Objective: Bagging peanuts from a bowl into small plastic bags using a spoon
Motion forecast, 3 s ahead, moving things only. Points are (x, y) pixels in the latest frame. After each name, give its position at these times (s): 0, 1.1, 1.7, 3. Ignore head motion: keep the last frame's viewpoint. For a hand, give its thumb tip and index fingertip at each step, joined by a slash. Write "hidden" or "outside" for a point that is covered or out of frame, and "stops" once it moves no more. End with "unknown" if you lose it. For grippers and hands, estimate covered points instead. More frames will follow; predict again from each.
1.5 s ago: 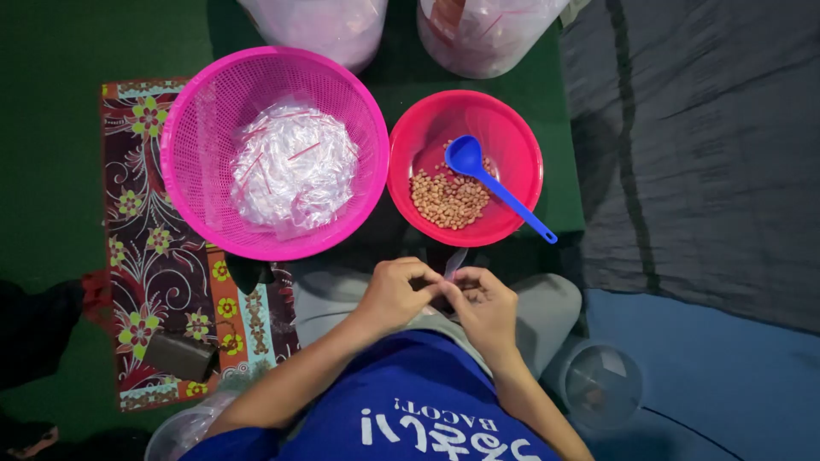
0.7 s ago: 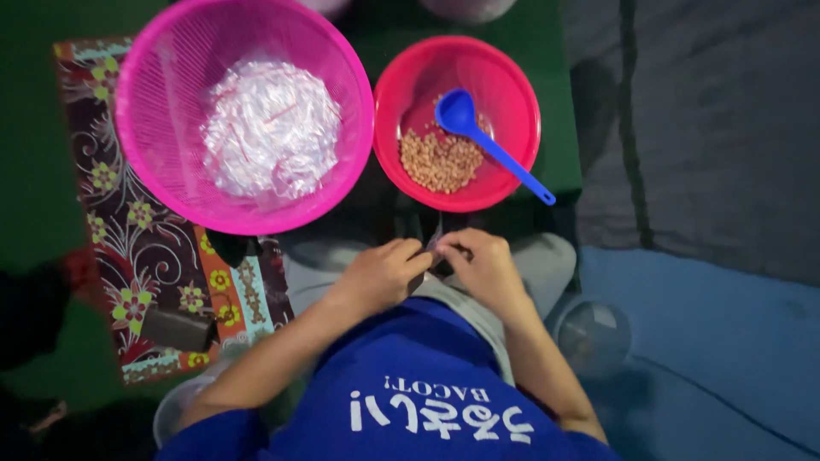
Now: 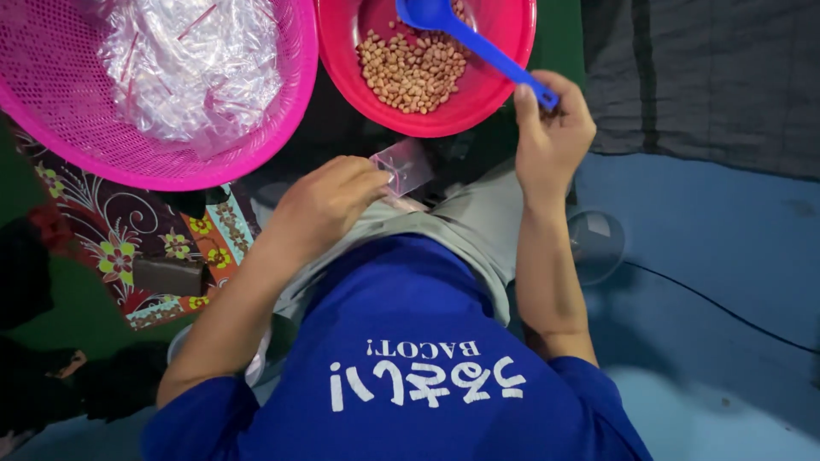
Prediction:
blue plastic spoon: (469, 38) (505, 42) (461, 52) (450, 45)
small clear zip bag: (402, 168) (359, 43) (378, 39) (460, 158)
left hand: (382, 192)/(391, 180) (348, 58)/(340, 64) (372, 43)/(351, 36) (440, 180)/(442, 177)
right hand: (525, 84)/(532, 76) (606, 93)/(588, 69) (526, 160)/(515, 134) (457, 180)/(457, 183)

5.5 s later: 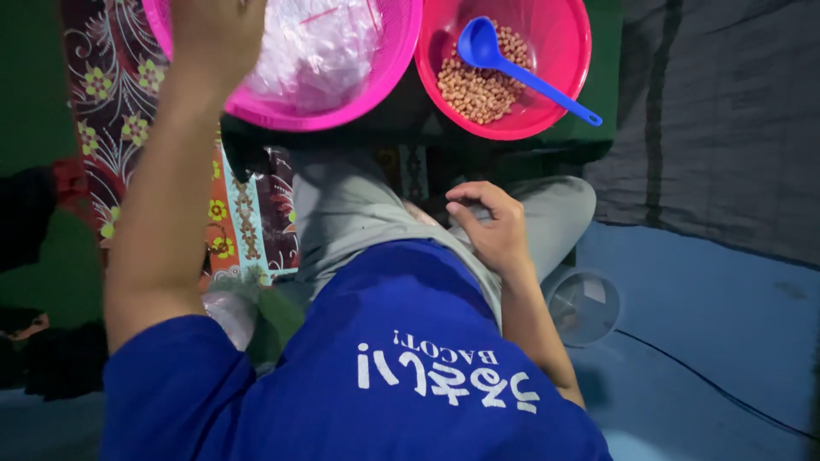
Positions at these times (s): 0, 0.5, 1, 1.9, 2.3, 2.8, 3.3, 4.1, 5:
blue plastic spoon: (519, 73) (519, 73) (519, 73) (519, 73) (519, 73) (519, 73) (507, 46) (527, 77) (544, 61)
small clear zip bag: hidden (449, 168) (463, 182) (466, 185) (463, 190) (463, 186) (445, 193) (454, 80) (465, 48)
left hand: outside/(286, 4) (442, 184)/(428, 168) (455, 184)/(465, 172) (463, 191)/(462, 182) (449, 196)/(454, 194) (457, 197)/(451, 194) (432, 204)/(439, 193) (454, 91)/(447, 89) (460, 53)/(450, 40)
right hand: (448, 204)/(449, 196) (468, 173)/(466, 170) (480, 176)/(480, 177) (474, 187)/(477, 185) (469, 199)/(472, 193) (570, 135)/(596, 125) (568, 59)/(565, 43) (614, 85)/(590, 81) (589, 140)/(584, 119)

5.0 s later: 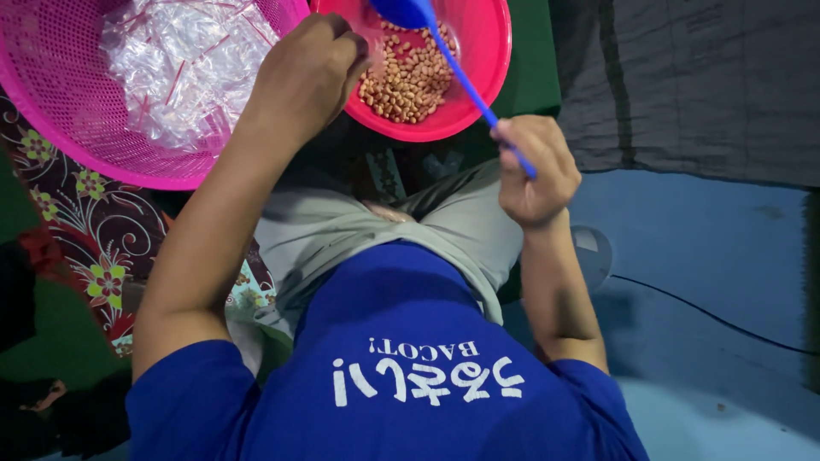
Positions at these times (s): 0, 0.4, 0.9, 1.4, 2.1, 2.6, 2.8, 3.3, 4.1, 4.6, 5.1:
blue plastic spoon: (451, 61) (462, 65) (441, 67) (441, 67) (441, 67) (441, 67) (441, 67) (441, 67) (441, 67) (441, 67) (457, 82)
small clear zip bag: (372, 56) (379, 57) (443, 153) (434, 159) (778, 9) hidden hidden hidden hidden hidden hidden
small clear zip bag: hidden hidden hidden hidden hidden hidden (211, 99) (332, 153) (399, 177) (401, 176) (409, 194)
left hand: (368, 62)/(353, 51) (378, 60)/(366, 54) (441, 167)/(457, 148) (417, 181)/(418, 180) (198, 99)/(215, 103) (218, 91)/(203, 90) (217, 82)/(220, 91) (327, 166)/(327, 136) (405, 211)/(402, 203) (382, 211)/(392, 208) (385, 219)/(384, 221)
right hand: (509, 151)/(501, 125) (525, 103)/(516, 86) (443, 175)/(461, 145) (427, 180)/(430, 186) (748, 58)/(772, 44) outside (338, 76)/(340, 1) (341, 144)/(339, 135) (406, 202)/(411, 196) (412, 199)/(410, 192) (497, 125)/(510, 108)

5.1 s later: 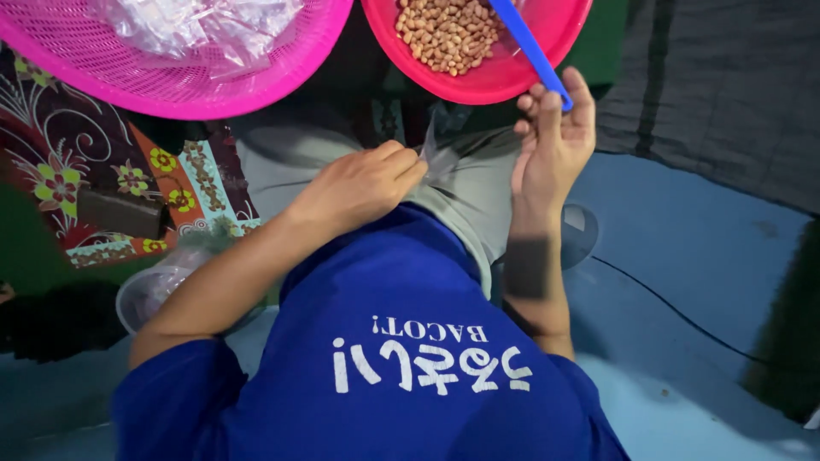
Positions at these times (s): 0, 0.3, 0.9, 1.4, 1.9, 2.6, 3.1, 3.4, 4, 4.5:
blue plastic spoon: (520, 31) (549, 3) (481, 26) (509, 47) (582, 24) (505, 50) (576, 30) (565, 32) (549, 25) (527, 21)
small clear zip bag: (436, 156) (425, 160) (401, 126) (395, 58) (397, 7) (400, 15) outside outside outside (497, 74)
left hand: (402, 180)/(402, 183) (401, 177)/(405, 172) (406, 154)/(385, 139) (385, 71)/(372, 65) (380, 14)/(374, 15) (388, 22)/(376, 27) (390, 5)/(381, 28) outside/(401, 0) outside (487, 96)/(507, 77)
right hand: (552, 94)/(569, 75) (570, 20)/(570, 0) (560, 61)/(538, 40) (587, 77)/(561, 58) (592, 71)/(594, 37) (554, 101)/(538, 79) (651, 98)/(629, 66) (627, 126)/(613, 89) (624, 76)/(611, 55) (523, 125)/(590, 95)

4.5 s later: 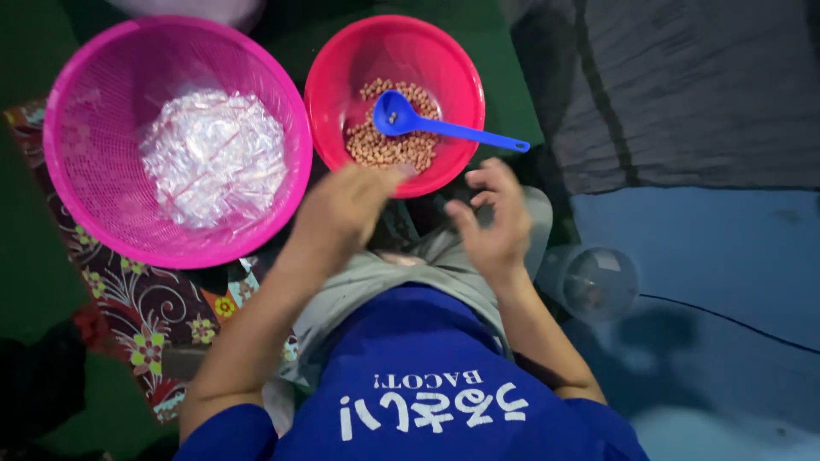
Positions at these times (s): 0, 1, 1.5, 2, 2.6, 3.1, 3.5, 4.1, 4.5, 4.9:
small clear zip bag: (400, 177) (503, 165) hidden hidden hidden hidden hidden hidden hidden hidden
small clear zip bag: hidden hidden hidden hidden (278, 207) (376, 215) (395, 218) (387, 219) (396, 232) (403, 249)
left hand: (399, 192)/(407, 176) (270, 167)/(250, 146) (220, 190)/(223, 185) (206, 182)/(210, 179) (284, 203)/(286, 190) (375, 239)/(371, 227) (377, 231)/(374, 217) (391, 238)/(388, 232) (387, 264)/(393, 252) (402, 262)/(395, 256)
right hand: (453, 200)/(490, 165) (539, 155)/(534, 157) unknown

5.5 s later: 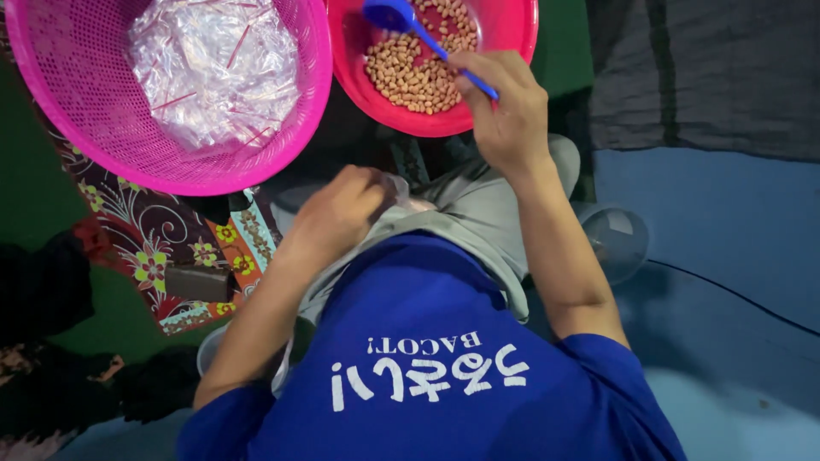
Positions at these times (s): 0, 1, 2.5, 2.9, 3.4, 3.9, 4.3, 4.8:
blue plastic spoon: (429, 42) (478, 48) stops
small clear zip bag: (398, 192) (393, 57) (448, 135) (490, 131) (819, 62) hidden hidden hidden
small clear zip bag: hidden hidden hidden hidden hidden hidden (364, 175) (428, 150)
left hand: (377, 205)/(385, 192) (391, 56)/(381, 40) (436, 151)/(436, 149) (394, 112)/(375, 68) (214, 96)/(230, 95) (224, 79)/(229, 77) (360, 184)/(364, 155) (429, 191)/(418, 161)
right hand: (462, 74)/(454, 59) (550, 110)/(537, 92) (452, 148)/(457, 146) (519, 115)/(517, 120) (817, 128)/outside unknown

